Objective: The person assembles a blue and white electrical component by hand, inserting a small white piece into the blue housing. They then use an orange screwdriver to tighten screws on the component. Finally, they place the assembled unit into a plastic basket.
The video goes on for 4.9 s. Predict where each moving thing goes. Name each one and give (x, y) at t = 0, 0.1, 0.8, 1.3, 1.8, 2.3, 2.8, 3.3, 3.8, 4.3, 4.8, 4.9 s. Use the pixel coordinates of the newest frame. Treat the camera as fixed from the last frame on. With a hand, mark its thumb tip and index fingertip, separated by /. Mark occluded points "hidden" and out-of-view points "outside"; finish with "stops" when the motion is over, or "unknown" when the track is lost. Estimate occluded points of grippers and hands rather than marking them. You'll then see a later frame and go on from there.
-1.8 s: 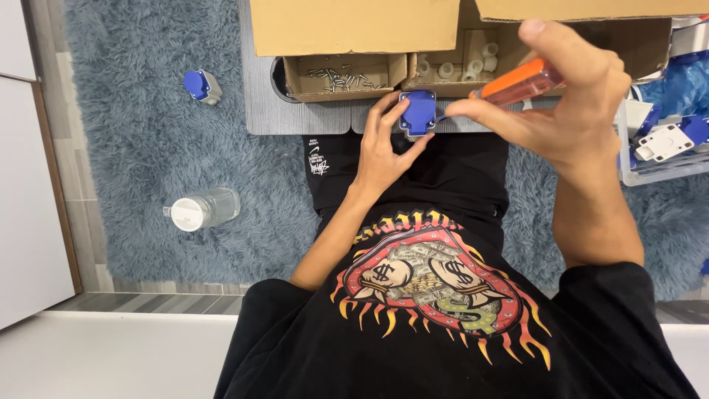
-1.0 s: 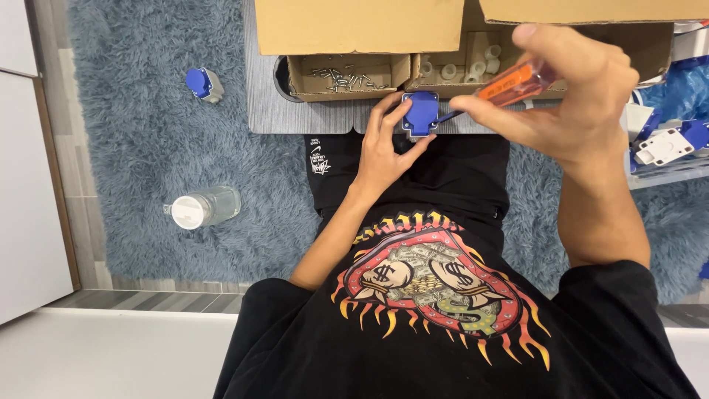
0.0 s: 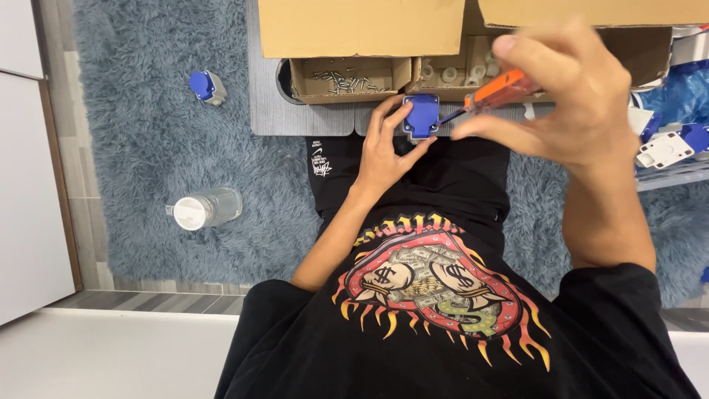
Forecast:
orange screwdriver: (494, 94) (495, 90) (497, 95) (497, 94) (488, 98) (486, 95) (493, 89) (489, 94) (489, 94) (482, 101) stops
right hand: (458, 121)/(499, 48) (491, 109)/(499, 46) (468, 115)/(502, 46) (457, 97)/(499, 48) (492, 109)/(489, 55) (446, 113)/(482, 50) (460, 104)/(493, 46) (488, 101)/(478, 61) (447, 100)/(483, 51) (478, 111)/(471, 71) (447, 121)/(492, 58) (442, 118)/(496, 60)

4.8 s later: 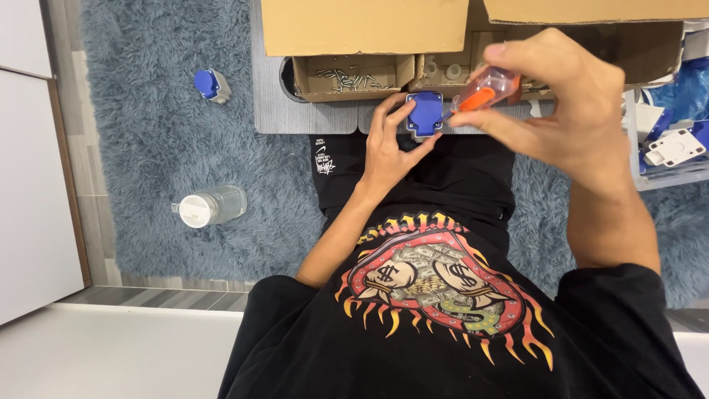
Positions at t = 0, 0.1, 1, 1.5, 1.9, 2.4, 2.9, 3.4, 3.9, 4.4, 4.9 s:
blue and white socket unit: (425, 114) (424, 115) (424, 115) (426, 129) (444, 162) (440, 160) (438, 163) (436, 165) (430, 161) (435, 159) (437, 158)
orange screwdriver: (481, 95) (480, 96) (464, 197) (507, 202) stops
left hand: (436, 132)/(410, 103) (436, 132)/(410, 103) (437, 133)/(411, 102) (439, 152)/(413, 104) (449, 187)/(447, 132) (441, 186)/(433, 130) (442, 191)/(434, 126) (443, 195)/(432, 134) (431, 180)/(425, 136) (445, 186)/(435, 138) (438, 182)/(428, 129)
right hand: (450, 118)/(495, 53) (445, 115)/(499, 55) (430, 202)/(412, 176) (431, 167)/(427, 154) (472, 144)/(444, 135) (445, 187)/(454, 146) (453, 175)/(454, 134) (460, 177)/(457, 120) (444, 185)/(451, 145) (450, 169)/(451, 127) (445, 189)/(455, 132)

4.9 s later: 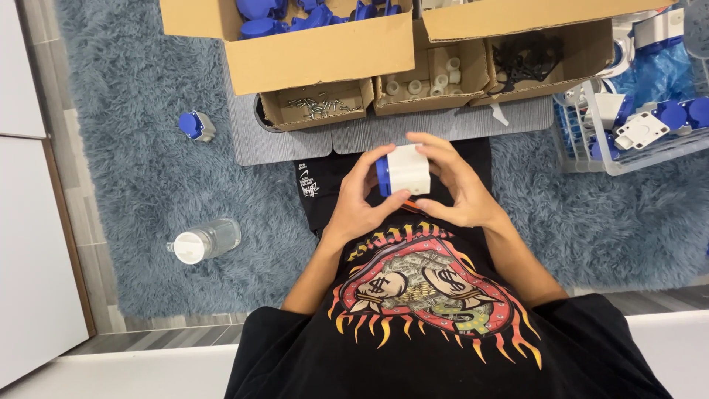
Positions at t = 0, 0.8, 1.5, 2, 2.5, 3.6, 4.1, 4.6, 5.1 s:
blue and white socket unit: (403, 172) (390, 178) (396, 177) (398, 175) stops
right hand: (415, 200)/(415, 146) (403, 200)/(405, 149) (409, 201)/(410, 153) (413, 195)/(411, 146) (422, 178)/(414, 145) (422, 197)/(418, 137) (413, 199)/(414, 154) (415, 180)/(408, 143) (419, 202)/(416, 138)

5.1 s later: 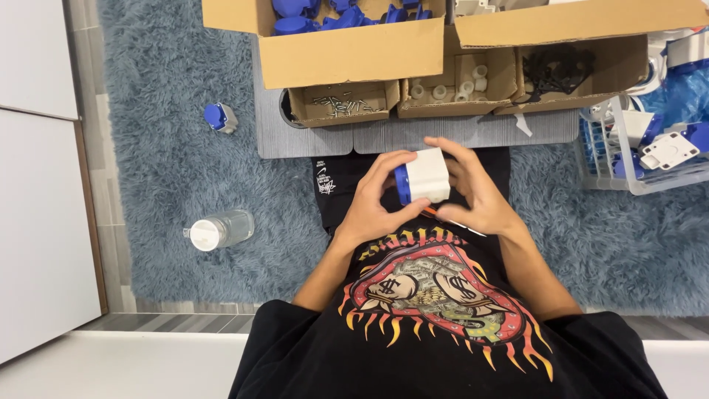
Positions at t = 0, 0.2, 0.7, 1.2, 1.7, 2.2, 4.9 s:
right hand: (437, 205)/(439, 143) (440, 183)/(434, 147) (433, 211)/(436, 153) (439, 197)/(443, 151) (441, 194)/(437, 146) (433, 203)/(430, 179) outside

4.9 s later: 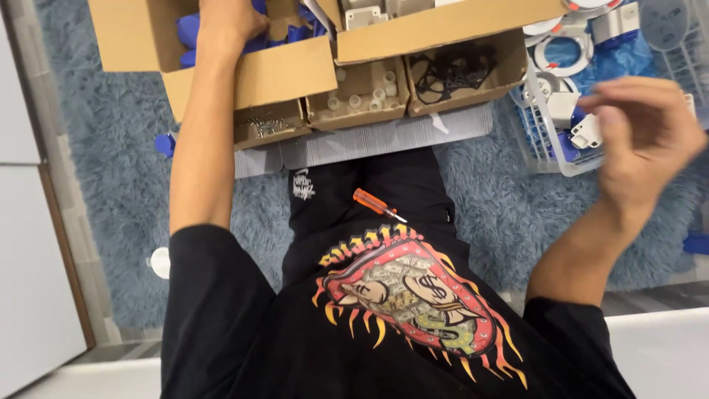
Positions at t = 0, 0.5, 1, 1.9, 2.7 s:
blue socket cover with black insert: hidden (286, 108) (342, 159) (351, 150) (346, 152)
thin black gasket: hidden hidden hidden (436, 131) (354, 145)
right hand: (603, 101)/(607, 94) (463, 66)/(466, 63) (476, 80)/(484, 62) (449, 128)/(451, 132) (364, 160)/(365, 145)

